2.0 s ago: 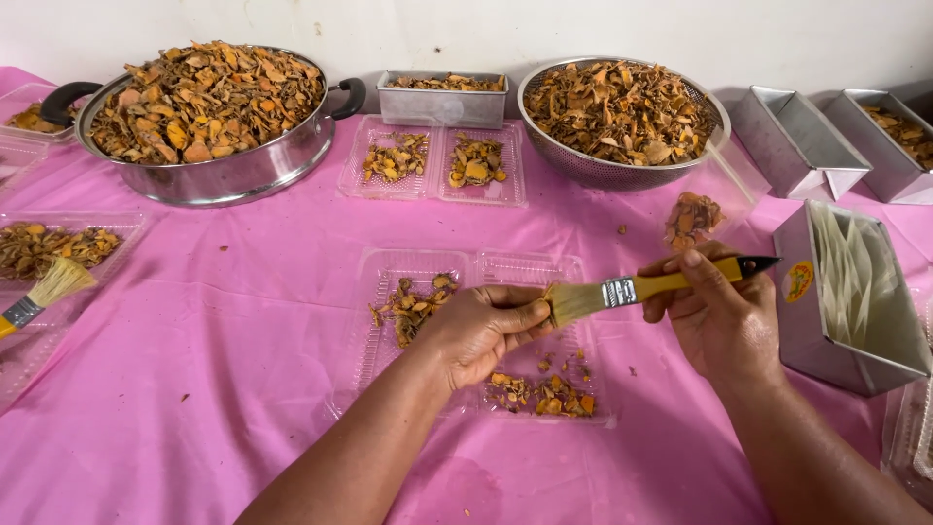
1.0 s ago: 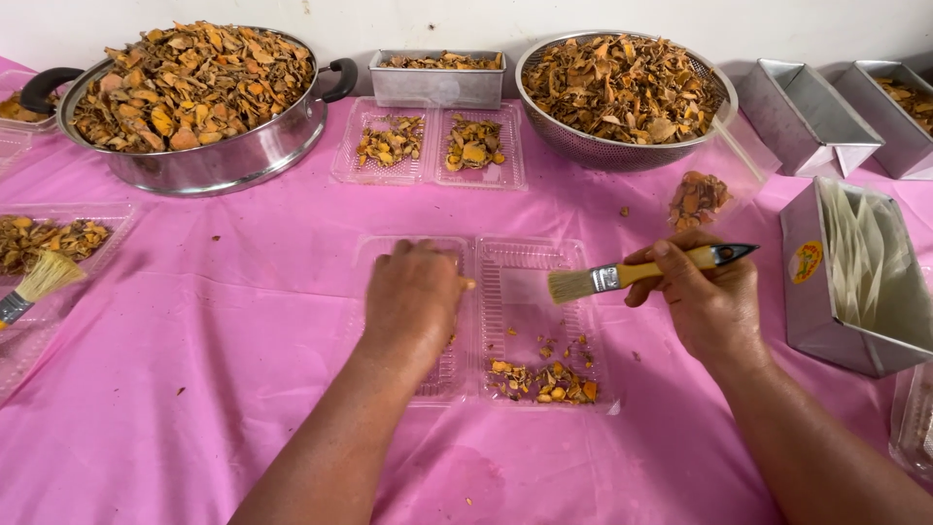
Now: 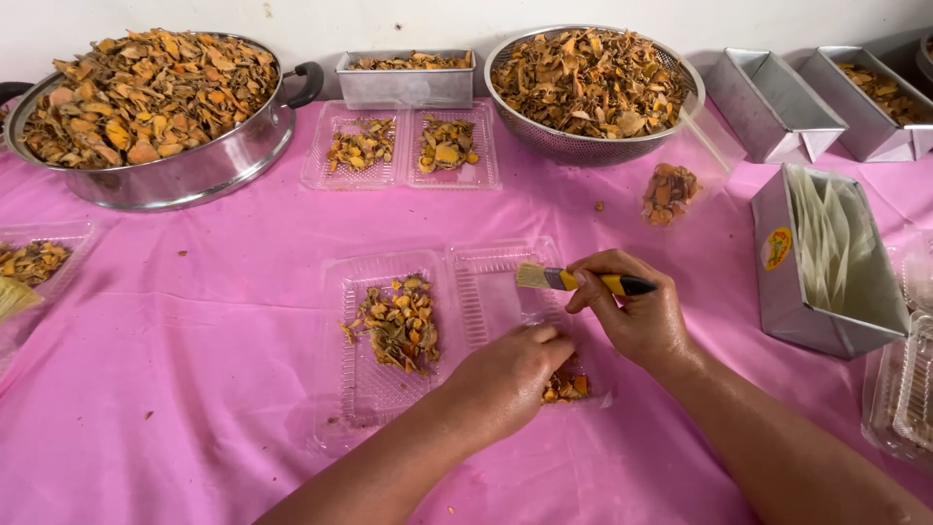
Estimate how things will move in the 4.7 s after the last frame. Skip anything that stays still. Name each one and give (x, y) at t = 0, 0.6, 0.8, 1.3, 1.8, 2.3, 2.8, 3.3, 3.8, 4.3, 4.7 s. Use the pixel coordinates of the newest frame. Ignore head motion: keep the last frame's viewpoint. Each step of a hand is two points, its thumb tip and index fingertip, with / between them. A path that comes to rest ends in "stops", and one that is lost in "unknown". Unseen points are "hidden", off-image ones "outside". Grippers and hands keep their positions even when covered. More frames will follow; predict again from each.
yellow-handled paintbrush: (583, 281) (581, 283) (578, 284) (577, 285) (580, 287) (630, 260) (608, 287) (621, 281) (628, 262) (626, 259) (612, 271)
pinch of dried turmeric slices: hidden hidden hidden hidden hidden (512, 315) (502, 287) (504, 293) (500, 287) hidden hidden
left hand: (534, 379)/(566, 364) (579, 392)/(575, 401) (513, 381)/(552, 390) (495, 387)/(503, 406) (496, 406)/(502, 397) (513, 318)/(518, 307) (505, 288)/(501, 275) (507, 287)/(507, 277) (502, 284)/(500, 270) (402, 310)/(407, 310) (444, 303)/(461, 284)
right hand: (581, 275)/(573, 272) (577, 280)/(570, 274) (576, 282)/(570, 279) (575, 284)/(571, 278) (577, 285)/(570, 279) (646, 239)/(638, 244) (624, 264)/(615, 271) (641, 252)/(629, 267) (647, 236)/(634, 246) (634, 230)/(633, 242) (608, 243)/(605, 254)

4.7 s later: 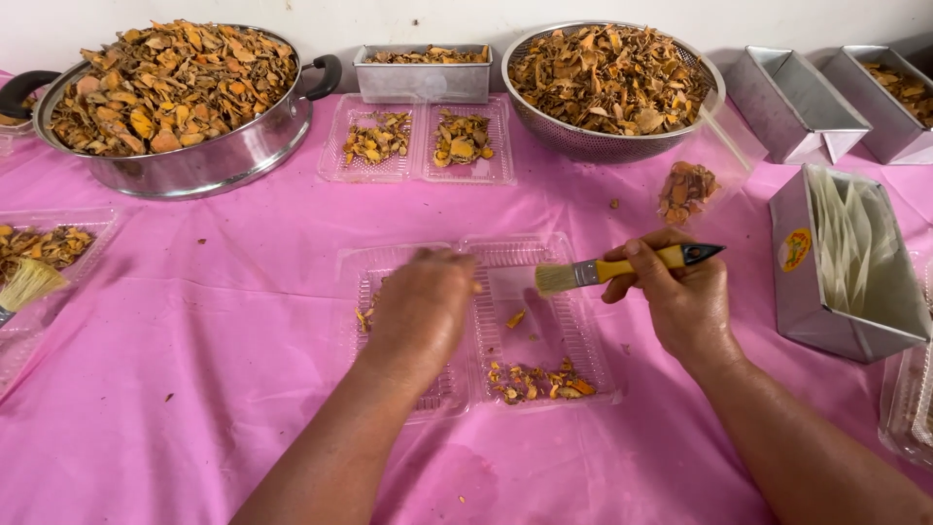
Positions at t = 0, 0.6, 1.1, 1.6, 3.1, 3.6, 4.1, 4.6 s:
yellow-handled paintbrush: (627, 267) (600, 278) (600, 279) (598, 281) (576, 347) (557, 375) (570, 355) (591, 309)
clear plastic clamshell container: (469, 325) (469, 325) (469, 325) (469, 325) (456, 344) (463, 345) (463, 349) (466, 352)
small bunch of dried turmeric slices: hidden (563, 386) (563, 386) (563, 386) (563, 386) (539, 422) stops
left hand: (457, 295)/(474, 276) (517, 374)/(573, 363) (525, 381)/(578, 387) (492, 369)/(533, 381) (443, 343)/(462, 347) (451, 372)/(476, 343) (453, 355)/(481, 333) (469, 358)/(480, 350)
right hand: (623, 239)/(620, 249) (595, 268)/(592, 266) (596, 270)/(592, 268) (593, 273)/(588, 269) (569, 321)/(555, 328) (549, 358)/(545, 368) (561, 349)/(552, 346) (587, 306)/(578, 298)

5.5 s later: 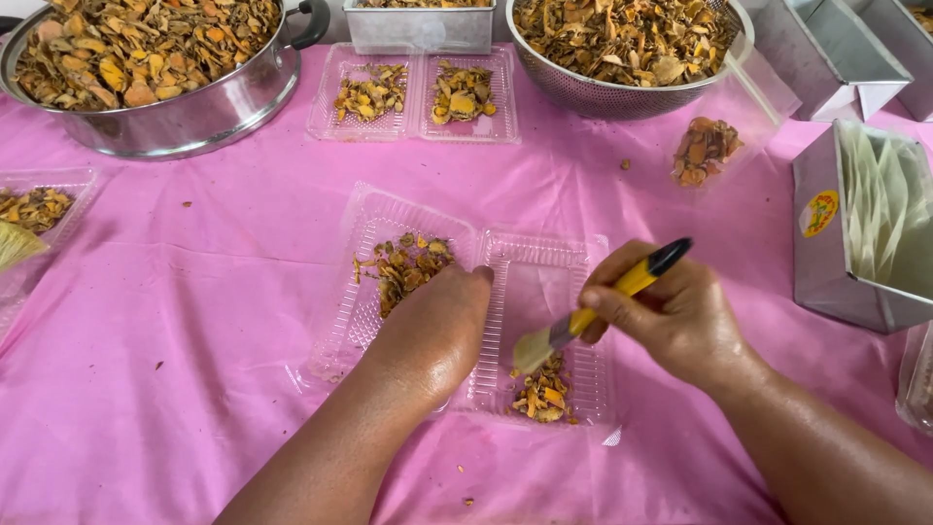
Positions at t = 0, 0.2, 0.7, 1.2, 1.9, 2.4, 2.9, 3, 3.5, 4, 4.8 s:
yellow-handled paintbrush: (601, 303) (616, 255) (610, 250) (609, 252) (608, 251) (610, 251) (673, 236) (644, 255) (681, 247) (619, 246) (580, 274)
small bunch of dried turmeric slices: (542, 392) (553, 394) (553, 394) hidden hidden hidden (521, 274) (522, 271) (527, 254) (423, 217) hidden
left hand: (464, 323)/(486, 299) (458, 317)/(480, 294) (549, 377)/(554, 380) (550, 390)/(552, 406) (545, 394)/(542, 413) (548, 398)/(532, 403) (528, 276)/(533, 262) (525, 261)/(532, 238) (534, 263)/(534, 246) (429, 225)/(434, 209) (436, 266)/(446, 261)
right hand: (577, 298)/(583, 291) (599, 241)/(607, 239) (599, 241)/(595, 252) (601, 241)/(597, 253) (602, 241)/(599, 252) (600, 241)/(599, 255) (690, 231)/(683, 226) (657, 252)/(644, 242) (708, 239)/(698, 231) (598, 248)/(611, 242) (570, 274)/(569, 264)

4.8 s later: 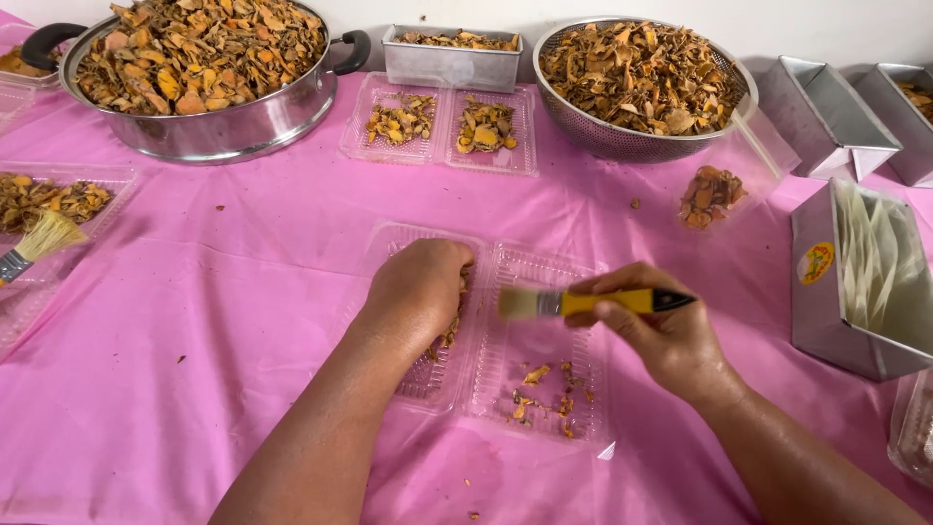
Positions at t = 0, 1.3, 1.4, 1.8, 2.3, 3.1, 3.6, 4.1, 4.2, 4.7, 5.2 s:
yellow-handled paintbrush: (595, 302) (583, 319) (581, 320) (589, 314) (608, 291) (620, 349) (621, 368) (624, 358) (640, 336) (646, 336) (601, 348)
clear plastic clamshell container: (472, 330) (442, 336) (440, 338) (448, 347) (467, 333) (468, 333) (468, 336) (465, 336) stops
left hand: (459, 285)/(467, 281) (462, 322)/(464, 299) (457, 321)/(452, 302) (410, 308)/(418, 306) (468, 322)/(475, 325) (483, 323)/(493, 317) (464, 338)/(492, 330) (462, 342)/(493, 340) (464, 342)/(493, 338) (468, 340)/(494, 347) (483, 333)/(494, 338)
right hand: (586, 301)/(584, 292) (579, 316)/(578, 312) (576, 320)/(577, 314) (579, 313)/(581, 309) (597, 291)/(606, 287) (612, 345)/(610, 340) (627, 363)/(615, 352) (613, 332)/(615, 345) (632, 308)/(627, 324) (635, 303)/(636, 319) (587, 323)/(588, 335)

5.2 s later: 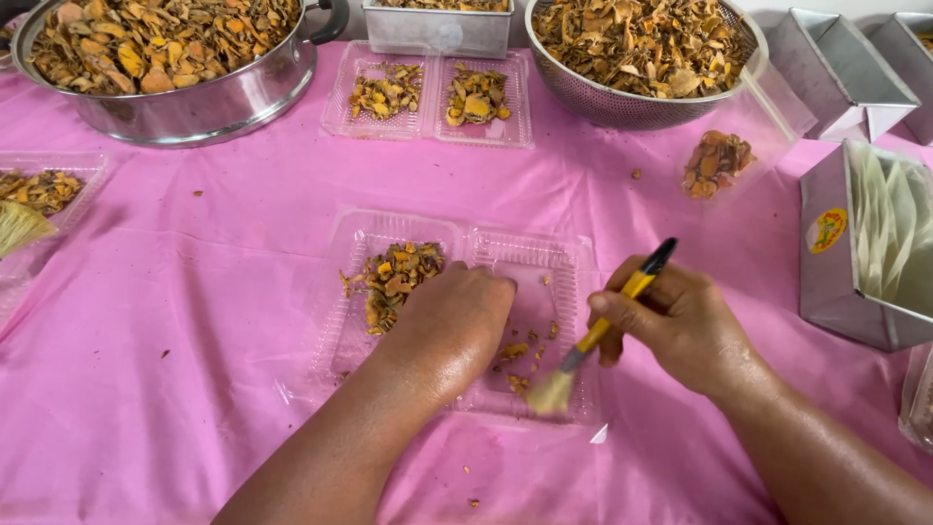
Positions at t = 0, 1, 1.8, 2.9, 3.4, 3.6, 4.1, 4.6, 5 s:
yellow-handled paintbrush: (602, 327) (586, 305) (604, 337) (623, 258) (620, 261) (620, 260) (618, 260) (625, 258) (669, 245)
left hand: (478, 315)/(491, 319) (499, 324)/(499, 310) (499, 308)/(502, 303) (535, 387)/(533, 412) (561, 408)/(541, 406) (529, 387)/(526, 400) (529, 411)/(540, 398) (539, 379)/(544, 386) (528, 265)/(532, 249)
right hand: (588, 301)/(589, 313) (574, 302)/(571, 300) (600, 338)/(596, 324) (618, 251)/(616, 258) (612, 251)/(615, 260) (613, 253)/(613, 256) (614, 252)/(615, 257) (617, 250)/(624, 249) (698, 235)/(691, 235)

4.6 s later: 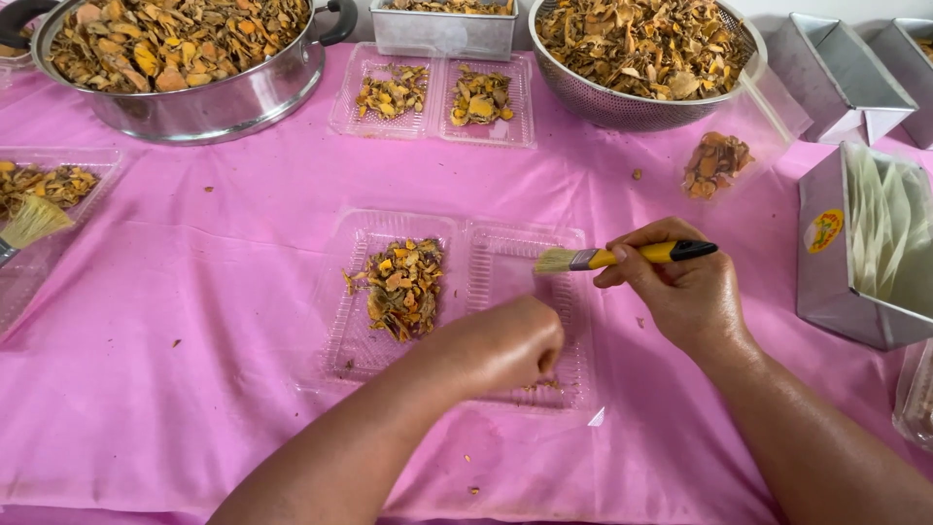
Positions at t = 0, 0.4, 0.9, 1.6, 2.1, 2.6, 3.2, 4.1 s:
yellow-handled paintbrush: (622, 257) (664, 243) (646, 247) (657, 247) (623, 254) stops
left hand: (538, 374)/(544, 382) (528, 263)/(533, 248) (420, 251)/(431, 250) (502, 283)/(512, 298) (534, 332)/(534, 336) (543, 359)/(539, 372) (547, 374)/(550, 389) (530, 356)/(531, 363)
right hand: (615, 250)/(622, 248) (691, 234)/(685, 234) (657, 233)/(656, 238) (669, 238)/(664, 236) (616, 250)/(621, 249) stops

